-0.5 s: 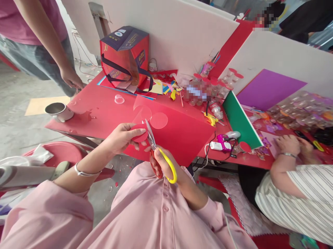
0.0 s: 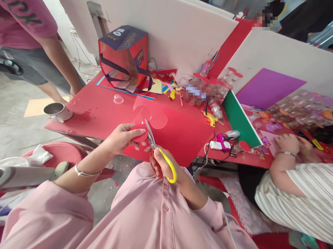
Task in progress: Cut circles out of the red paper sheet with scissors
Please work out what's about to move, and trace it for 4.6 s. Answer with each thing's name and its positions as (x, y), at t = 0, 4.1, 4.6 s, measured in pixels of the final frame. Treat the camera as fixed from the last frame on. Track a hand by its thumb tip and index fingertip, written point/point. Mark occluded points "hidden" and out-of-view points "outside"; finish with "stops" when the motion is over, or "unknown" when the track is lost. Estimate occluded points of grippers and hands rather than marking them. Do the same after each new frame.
scissors with yellow and red handles: (155, 149) (159, 134) (154, 162)
red paper sheet with circular cutouts: (169, 133) (168, 124) (161, 140)
left hand: (149, 131)/(146, 136) (154, 113)/(149, 118) (140, 133)/(136, 139)
right hand: (156, 146)/(150, 159) (159, 129)/(148, 138) (154, 161)/(145, 166)

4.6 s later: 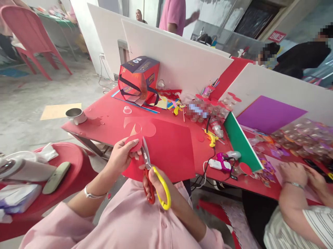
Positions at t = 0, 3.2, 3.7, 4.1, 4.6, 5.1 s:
scissors with yellow and red handles: (150, 169) (155, 187) (156, 188) (158, 187) (162, 185) (166, 184)
red paper sheet with circular cutouts: (159, 149) (163, 160) (162, 159) (161, 158) (162, 156) (165, 154)
left hand: (141, 141)/(137, 146) (141, 147)/(136, 154) (139, 147)/(133, 154) (139, 146)/(134, 152) (140, 146)/(136, 151) (143, 145)/(139, 149)
right hand: (150, 168)/(141, 173) (156, 187)/(148, 190) (155, 191)/(146, 188) (154, 192)/(146, 187) (158, 189)/(150, 181) (157, 192)/(153, 179)

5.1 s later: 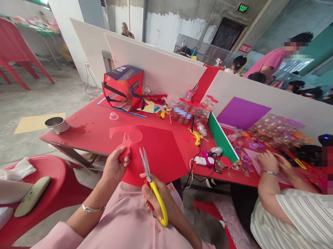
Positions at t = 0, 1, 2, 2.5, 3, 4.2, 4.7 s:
scissors with yellow and red handles: (150, 181) (152, 181) (147, 179) (142, 180) (140, 174) hidden hidden
red paper sheet with circular cutouts: (150, 154) (157, 155) (151, 152) (147, 155) (151, 154) stops
left hand: (127, 147)/(124, 152) (130, 150)/(130, 154) (129, 148)/(127, 154) (129, 150)/(125, 159) (129, 156)/(128, 161) (132, 155)/(127, 160) (132, 157)/(128, 159)
right hand: (139, 189)/(138, 179) (148, 180)/(141, 179) (144, 178)/(137, 181) (140, 178)/(134, 184) (138, 171)/(130, 178) unknown

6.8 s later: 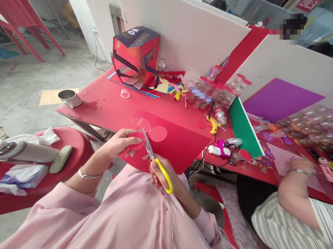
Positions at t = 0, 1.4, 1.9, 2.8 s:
scissors with yellow and red handles: (153, 160) (155, 161) (161, 151) (168, 152)
red paper sheet with circular cutouts: (166, 144) (162, 145) (163, 135) (160, 125)
left hand: (144, 140)/(137, 145) (143, 143)/(134, 148) (148, 129)/(145, 131) (141, 118)/(133, 108)
right hand: (151, 159)/(144, 162) (151, 161)/(145, 165) (155, 151)/(151, 152) (160, 150)/(161, 148)

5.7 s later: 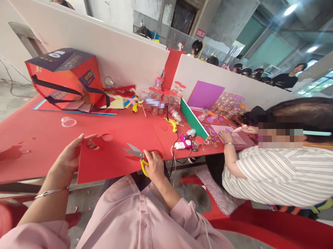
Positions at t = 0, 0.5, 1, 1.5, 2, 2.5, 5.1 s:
scissors with yellow and red handles: (143, 157) (143, 157) (143, 157) (144, 156) (143, 157) (142, 156) (138, 171)
red paper sheet with circular cutouts: hidden (115, 154) (116, 153) (117, 152) (117, 153) (118, 152) (119, 149)
right hand: (144, 161)/(144, 150) (144, 160)/(144, 150) (144, 160)/(145, 151) (143, 160)/(145, 151) (146, 160)/(144, 150) (144, 160)/(144, 150) (129, 177)/(129, 168)

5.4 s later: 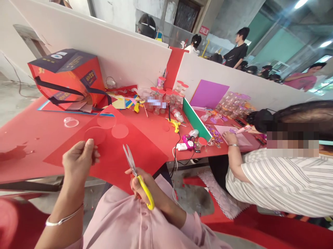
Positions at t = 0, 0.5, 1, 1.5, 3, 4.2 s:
scissors with yellow and red handles: (136, 175) (134, 182) (136, 177) (136, 171) (135, 163) (135, 165)
red paper sheet with circular cutouts: (116, 148) (120, 146) (130, 147) (132, 150) (130, 152) (131, 153)
left hand: (95, 141)/(95, 150) (108, 142)/(104, 140) (115, 136)/(113, 139) (117, 140)/(109, 144) (126, 148)/(123, 154) (126, 146)/(126, 152)
right hand: (130, 177)/(124, 175) (124, 189)/(122, 184) (134, 182)/(123, 179) (135, 171)/(125, 174) (132, 166)/(127, 171) (131, 166)/(126, 170)

